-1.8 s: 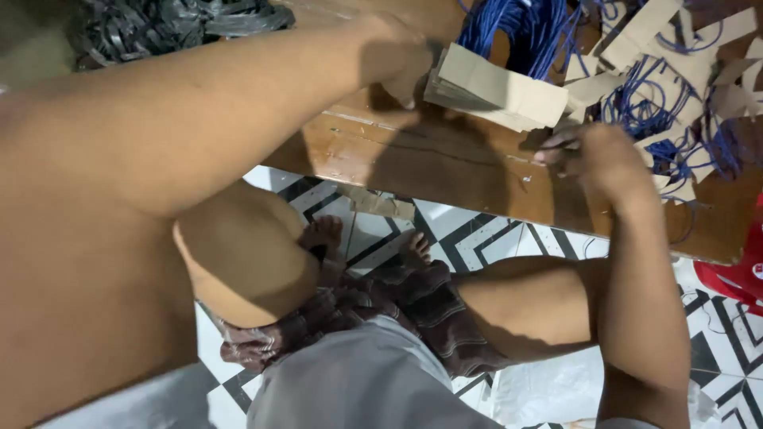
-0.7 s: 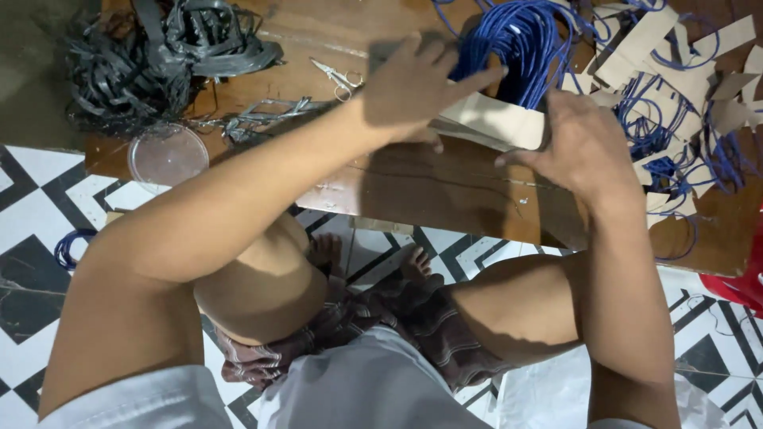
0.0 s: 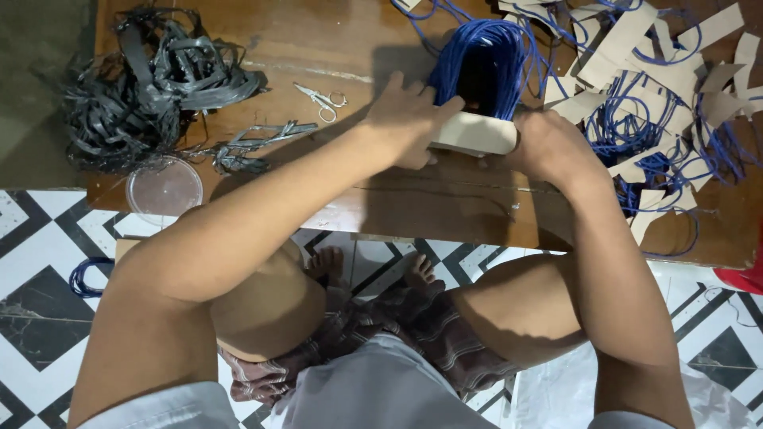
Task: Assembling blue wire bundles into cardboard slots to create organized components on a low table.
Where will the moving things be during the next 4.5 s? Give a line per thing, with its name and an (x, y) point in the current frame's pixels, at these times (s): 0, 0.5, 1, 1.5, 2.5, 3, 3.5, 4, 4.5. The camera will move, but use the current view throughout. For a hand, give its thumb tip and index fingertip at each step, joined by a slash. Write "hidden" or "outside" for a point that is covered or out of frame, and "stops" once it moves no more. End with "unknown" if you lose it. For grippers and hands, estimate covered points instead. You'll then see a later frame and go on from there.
stack of cardboard strips with blue cord loops: (477, 98) (476, 101) (472, 99) (473, 100) (469, 91) (457, 102) (455, 110) (452, 107) (492, 81)
left hand: (426, 156)/(457, 100) (431, 129)/(462, 99) (412, 149)/(456, 105) (442, 163)/(461, 107) (442, 129)/(405, 33) (428, 151)/(423, 130) (413, 140)/(423, 88) (414, 131)/(424, 82) (467, 107)/(397, 11)
right hand: (495, 167)/(516, 144) (505, 171)/(512, 146) (482, 177)/(509, 146) (471, 152)/(505, 129) (471, 160)/(484, 107) (476, 128)/(474, 99) (455, 143)/(460, 139) (454, 139)/(469, 100) (471, 126)/(471, 123)

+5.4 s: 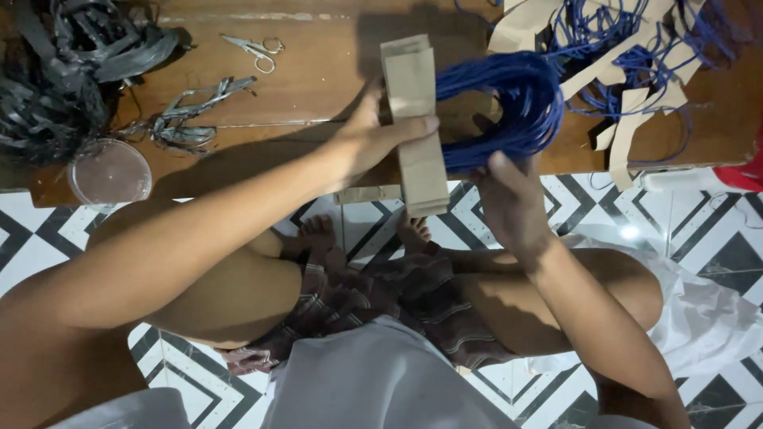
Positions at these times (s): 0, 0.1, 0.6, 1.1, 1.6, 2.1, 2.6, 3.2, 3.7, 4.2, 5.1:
stack of cardboard strips with blue cord loops: (453, 119) (451, 124) (447, 135) (448, 137) (450, 139) (444, 137) (442, 140) (441, 142) (432, 138) stops
thin black tie string: hidden hidden hidden hidden hidden hidden hidden (431, 139) (418, 129) (402, 110) (397, 105)
left hand: (431, 129)/(402, 80) (427, 135)/(404, 82) (434, 142)/(396, 87) (444, 143)/(401, 89) (450, 140)/(410, 93) (444, 136)/(402, 91) (445, 136)/(403, 95) (446, 138)/(404, 95) (446, 134)/(405, 90) (390, 148)/(377, 110) (341, 142)/(351, 142)
right hand: (492, 163)/(496, 122) (484, 166)/(478, 134) (467, 181)/(473, 141) (519, 152)/(531, 163) (477, 135)/(474, 150) (460, 135)/(473, 154) (461, 145)/(461, 150) (455, 137)/(443, 143) (435, 138)/(430, 126) (429, 130)/(428, 117) (441, 125)/(431, 118)

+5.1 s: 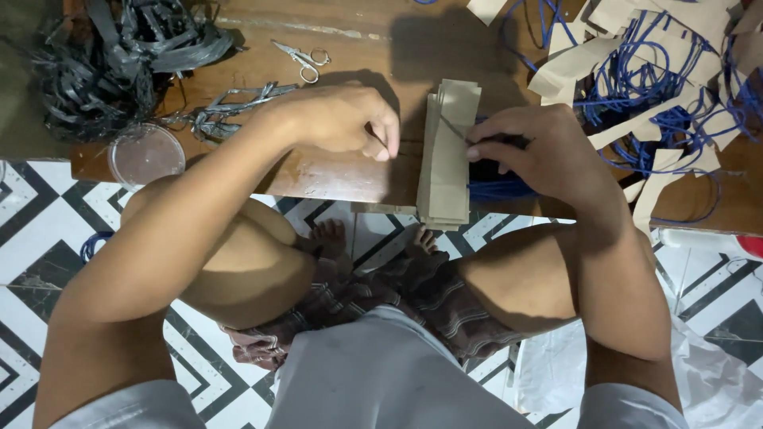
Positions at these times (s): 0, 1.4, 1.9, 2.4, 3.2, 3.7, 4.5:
thin black tie string: (446, 129) (463, 153) (462, 144) (461, 152) (455, 147) (441, 144) (443, 149)
left hand: (381, 155)/(391, 155) (426, 162)/(418, 166) (410, 154)/(420, 155) (454, 137)/(461, 141) (456, 156)/(451, 132) (402, 167)/(468, 101) (422, 178)/(433, 138)
right hand: (480, 150)/(472, 142) (479, 170)/(464, 166) (480, 165)/(466, 161) (473, 162)/(467, 148) (458, 160)/(455, 153) (460, 150)/(455, 140) (465, 152)/(457, 143)

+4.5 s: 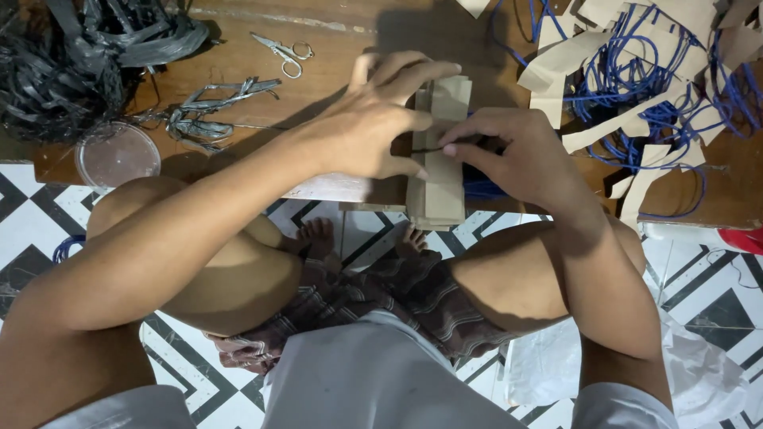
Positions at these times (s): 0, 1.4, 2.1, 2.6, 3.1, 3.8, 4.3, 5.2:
thin black tie string: (430, 149) (435, 148) (434, 145) (443, 146) (439, 152) (444, 156) (441, 158) (448, 150)
left hand: (409, 178)/(420, 136) (425, 154)/(416, 151) (440, 141)/(442, 131) (430, 145)/(430, 143) (420, 144)/(412, 133) (427, 156)/(433, 150) (425, 160)/(422, 159) (439, 166)/(441, 163)
right hand: (453, 152)/(445, 142) (452, 158)/(443, 145) (455, 156)/(447, 147) (460, 159)/(451, 147) (471, 164)/(461, 154) (464, 164)/(462, 155) (466, 164)/(475, 157) (467, 131)/(473, 129)

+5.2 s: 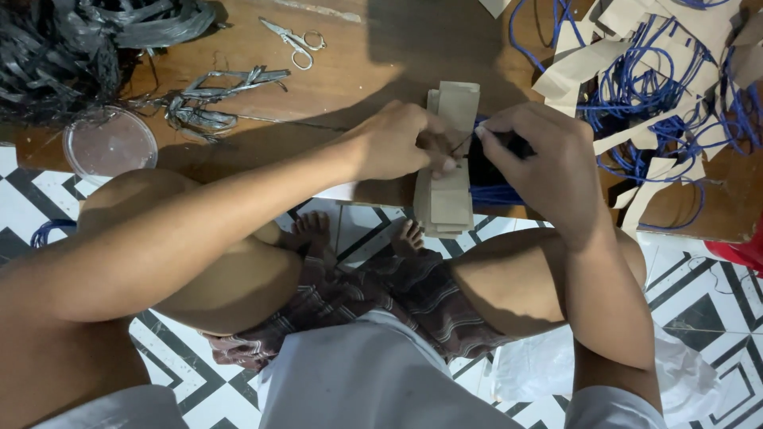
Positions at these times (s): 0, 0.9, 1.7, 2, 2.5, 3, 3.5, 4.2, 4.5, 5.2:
thin black tie string: (460, 148) (456, 152) (463, 148) (457, 145) (460, 144) (459, 140) (454, 133) (469, 149) (468, 144) (470, 142)
left hand: (450, 163)/(450, 160) (443, 157)/(437, 150) (455, 155)/(453, 154) (451, 152)/(452, 151) (442, 148)/(450, 136) (441, 137)/(432, 149) (442, 131)/(448, 141) (457, 146)/(456, 154) (458, 146)/(462, 137) (462, 137)/(442, 148)
right hand: (483, 130)/(489, 128) (473, 137)/(479, 139) (477, 125)/(483, 118) (438, 175)/(450, 156) (417, 181)/(428, 187) (424, 176)/(434, 183) (457, 164)/(449, 165) (495, 135)/(494, 134) (484, 135)/(485, 136) (489, 126)/(490, 128)

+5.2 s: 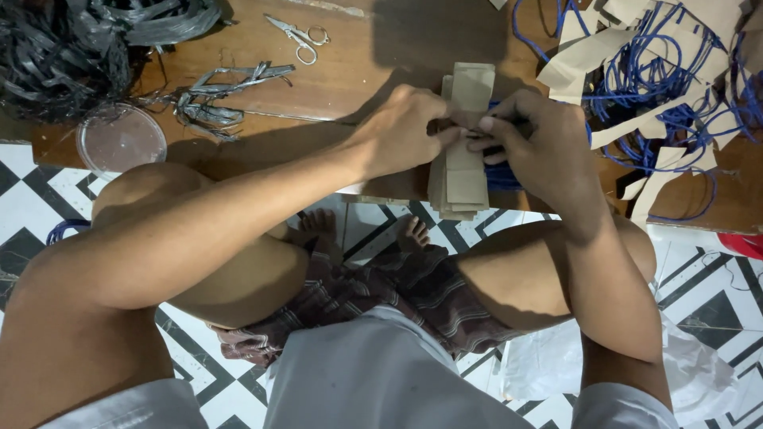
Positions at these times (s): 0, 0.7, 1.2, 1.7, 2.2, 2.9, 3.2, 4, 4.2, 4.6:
thin black tie string: (469, 135) (463, 127) (456, 122) (453, 122) (452, 127) (452, 128) (452, 123) stops
left hand: (461, 130)/(441, 142) (453, 135)/(457, 129) (447, 133)/(450, 131) (449, 132)/(446, 131) (445, 129)/(445, 126) (443, 130)/(444, 124) (449, 124)/(447, 119) (443, 126)/(441, 121) stops
right hand: (487, 117)/(488, 120) (477, 121)/(489, 107) (469, 123)/(469, 113) (460, 133)/(457, 122) (454, 139)/(457, 128) (455, 136)/(457, 130) (455, 133)/(455, 130) (462, 129)/(458, 120) (454, 143)/(456, 121) (452, 137)/(449, 116)

